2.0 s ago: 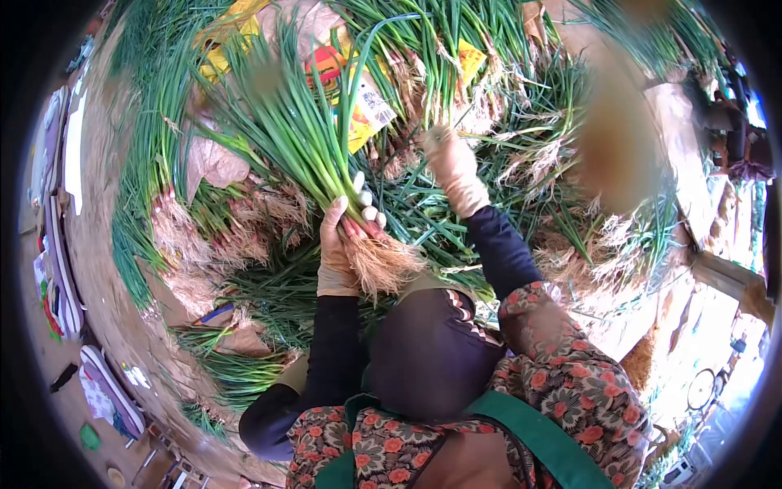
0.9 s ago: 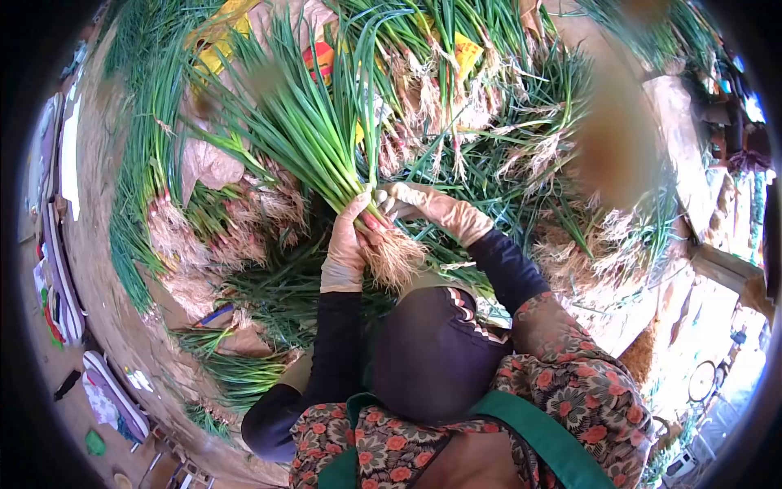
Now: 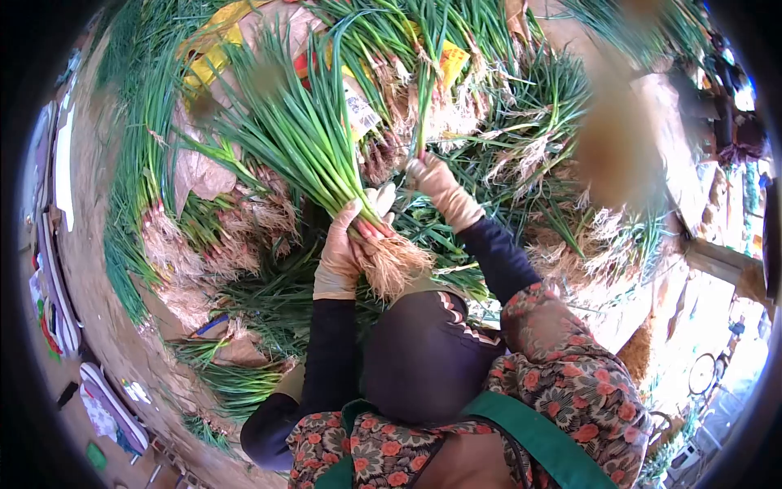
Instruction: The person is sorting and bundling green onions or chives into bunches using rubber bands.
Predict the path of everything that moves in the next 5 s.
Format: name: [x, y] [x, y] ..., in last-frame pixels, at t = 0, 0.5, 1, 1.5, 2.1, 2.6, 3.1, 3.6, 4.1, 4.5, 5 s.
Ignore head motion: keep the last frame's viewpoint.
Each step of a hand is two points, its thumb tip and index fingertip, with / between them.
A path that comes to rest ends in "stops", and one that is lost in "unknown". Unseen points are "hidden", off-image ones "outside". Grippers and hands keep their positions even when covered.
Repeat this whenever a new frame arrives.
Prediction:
large bunch of green onions: [330, 171] [213, 226] [267, 178] [293, 179] [290, 183] [280, 173] [286, 166] [279, 175] [290, 177] stops
single green onion: [424, 98] [240, 180] hidden hidden hidden hidden hidden hidden hidden hidden hidden
single green onion: hidden [409, 31] [360, 112] [333, 135] hidden hidden hidden hidden hidden hidden hidden
left hand: [354, 198]/[374, 188] [214, 280]/[235, 247] [313, 205]/[322, 195] [341, 216]/[353, 213] [328, 218]/[341, 207] [320, 211]/[327, 195] [325, 203]/[335, 183] [301, 206]/[323, 189] [320, 208]/[340, 202] [313, 214]/[339, 215] [330, 212]/[342, 204]
right hand: [404, 163]/[401, 161] [420, 66]/[426, 63] [366, 191]/[363, 191] [344, 188]/[349, 183] [412, 110]/[418, 109] [385, 111]/[384, 101] [375, 207]/[362, 200] [365, 121]/[372, 118] [327, 184]/[328, 187] [349, 146]/[347, 153] [333, 160]/[336, 170]

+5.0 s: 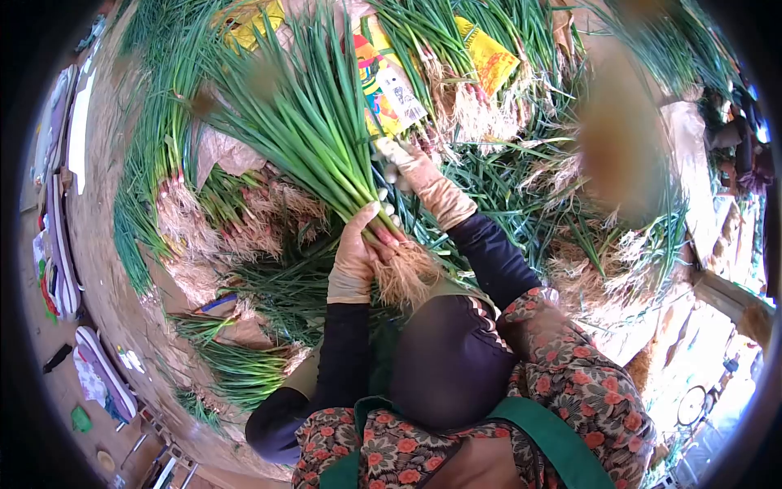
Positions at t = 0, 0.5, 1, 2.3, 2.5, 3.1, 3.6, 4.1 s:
large bunch of green onions: [332, 165] [316, 178] [316, 178] [288, 169] [289, 168] [323, 169] [319, 173] [318, 176]
left hand: [372, 203]/[384, 196] [322, 228]/[352, 208] [321, 228]/[355, 201] [306, 227]/[331, 194] [308, 222]/[335, 190] [361, 205]/[379, 193] [356, 220]/[379, 208] [359, 212]/[381, 203]
right hand: [379, 149]/[378, 159] [440, 224]/[444, 199] [444, 170]/[442, 158] [481, 124]/[477, 112] [444, 247]/[427, 241] [419, 189]/[409, 197] [383, 176]/[364, 182] [417, 168]/[409, 175]

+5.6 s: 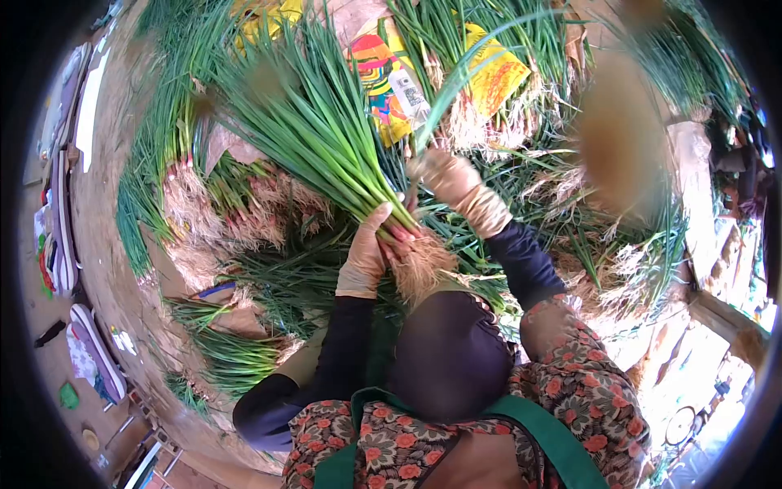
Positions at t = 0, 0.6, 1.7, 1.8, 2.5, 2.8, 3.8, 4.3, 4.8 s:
large bunch of green onions: [342, 165] [336, 154] [342, 157] [338, 160] [340, 159] [273, 162] [302, 188] [307, 187] [274, 195]
small handful of green onions: hidden hidden hidden hidden [452, 49] [395, 48] hidden hidden hidden
left hand: [383, 206]/[401, 198] [353, 195]/[388, 171] [363, 198]/[390, 183] [361, 200]/[387, 186] [347, 204]/[387, 180] [293, 225]/[321, 187] [310, 227]/[348, 205] [315, 225]/[357, 195] [300, 238]/[326, 203]
right hand: [412, 174]/[413, 168] [455, 96]/[467, 100] [394, 159]/[382, 166] [381, 157]/[380, 156] [450, 93]/[461, 91] [421, 119]/[422, 104] [363, 179]/[358, 188] [418, 149]/[422, 145] [564, 203]/[563, 183]

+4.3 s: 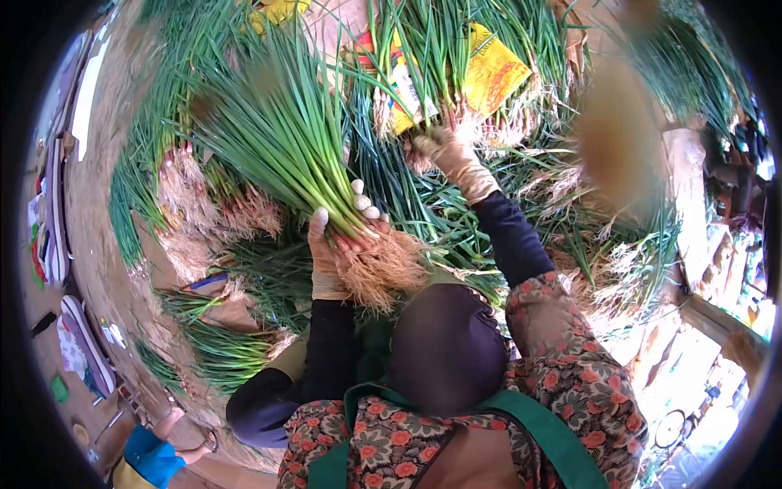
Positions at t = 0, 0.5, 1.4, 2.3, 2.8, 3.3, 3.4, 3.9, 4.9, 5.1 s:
large bunch of green onions: [312, 171] [278, 177] [277, 186] [292, 192] [292, 188] [288, 193] [290, 194] [307, 175] [313, 175] [316, 175]
left hand: [318, 209]/[361, 182] [303, 222]/[330, 187] [324, 214]/[355, 226] [337, 225]/[368, 245] [336, 224]/[370, 242] [312, 237]/[347, 215] [312, 239]/[351, 206] [326, 217]/[365, 185] [336, 213]/[376, 189] [332, 216]/[372, 182]
right hand: [420, 141]/[423, 138] [561, 201]/[560, 181] [438, 103]/[433, 104] [396, 153]/[384, 158] [398, 137]/[395, 135] [422, 141]/[424, 136] [428, 130]/[430, 128] [538, 151]/[540, 140] [399, 168]/[404, 171] [448, 121]/[453, 110]

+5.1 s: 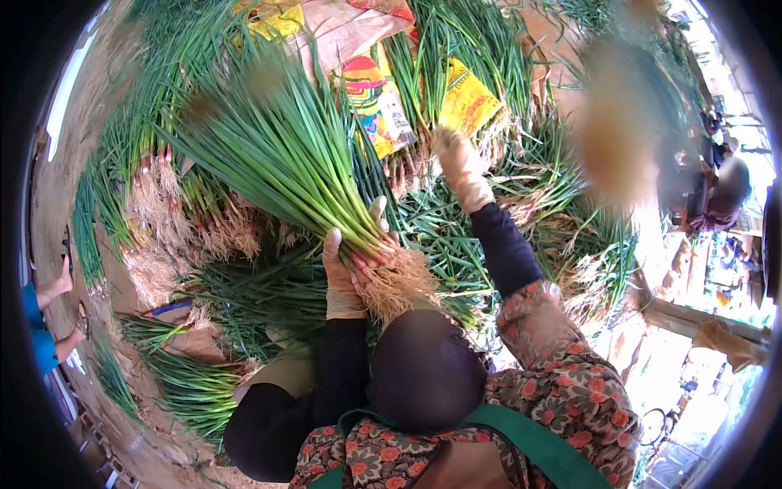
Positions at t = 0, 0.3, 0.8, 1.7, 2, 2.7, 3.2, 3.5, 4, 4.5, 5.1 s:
large bunch of green onions: [315, 189] [306, 193] [252, 198] [267, 204] [271, 202] [260, 222] [277, 202] [271, 213] [276, 205] [278, 205] [287, 203]
small handful of green onions: [430, 88] [417, 85] [371, 31] [366, 115] stops
single green onion: hidden hidden hidden hidden hidden hidden hidden hidden hidden [347, 126] [320, 157]
left hand: [333, 230]/[367, 200] [325, 234]/[362, 202] [273, 237]/[302, 193] [285, 230]/[317, 202] [289, 226]/[320, 207] [265, 260]/[308, 209] [298, 233]/[328, 221] [283, 240]/[314, 214] [292, 232]/[321, 206] [290, 235]/[319, 204] [297, 234]/[333, 213]
right hand: [428, 148]/[432, 139] [412, 129]/[428, 122] [408, 110]/[405, 78] [377, 142]/[385, 127] [354, 245]/[350, 229] [358, 234]/[357, 224] [321, 197]/[327, 195] [343, 195]/[352, 186] [352, 212]/[344, 204] [358, 173]/[361, 166] [340, 195]/[340, 192]

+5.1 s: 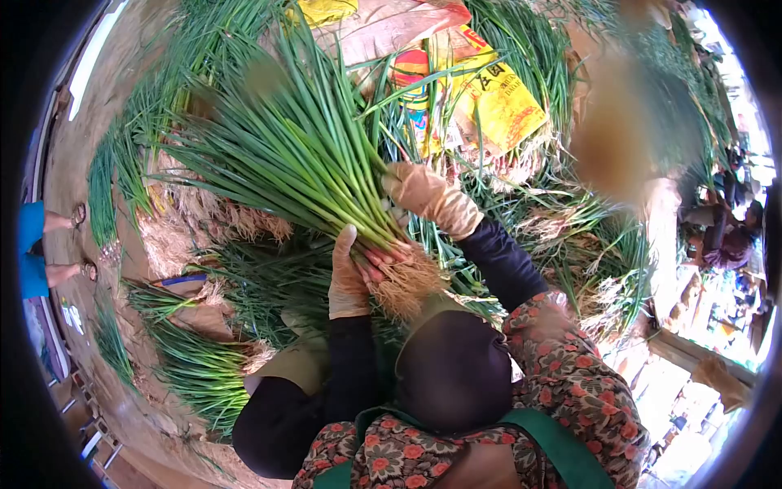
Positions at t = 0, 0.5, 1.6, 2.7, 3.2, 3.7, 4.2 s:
large bunch of green onions: [332, 189] [311, 205] [284, 209] [90, 407] [227, 408] [221, 382] [221, 382]
small handful of green onions: [434, 110] [432, 104] hidden hidden hidden [285, 136] [331, 138]
left hand: [343, 224]/[380, 207] [305, 255]/[360, 197] [289, 273]/[326, 249] unknown
right hand: [386, 189]/[386, 185] [426, 134]/[440, 123] [344, 216]/[342, 210] [363, 244]/[355, 226] [446, 205]/[455, 195] [317, 142]/[310, 120] [334, 271]/[334, 257]

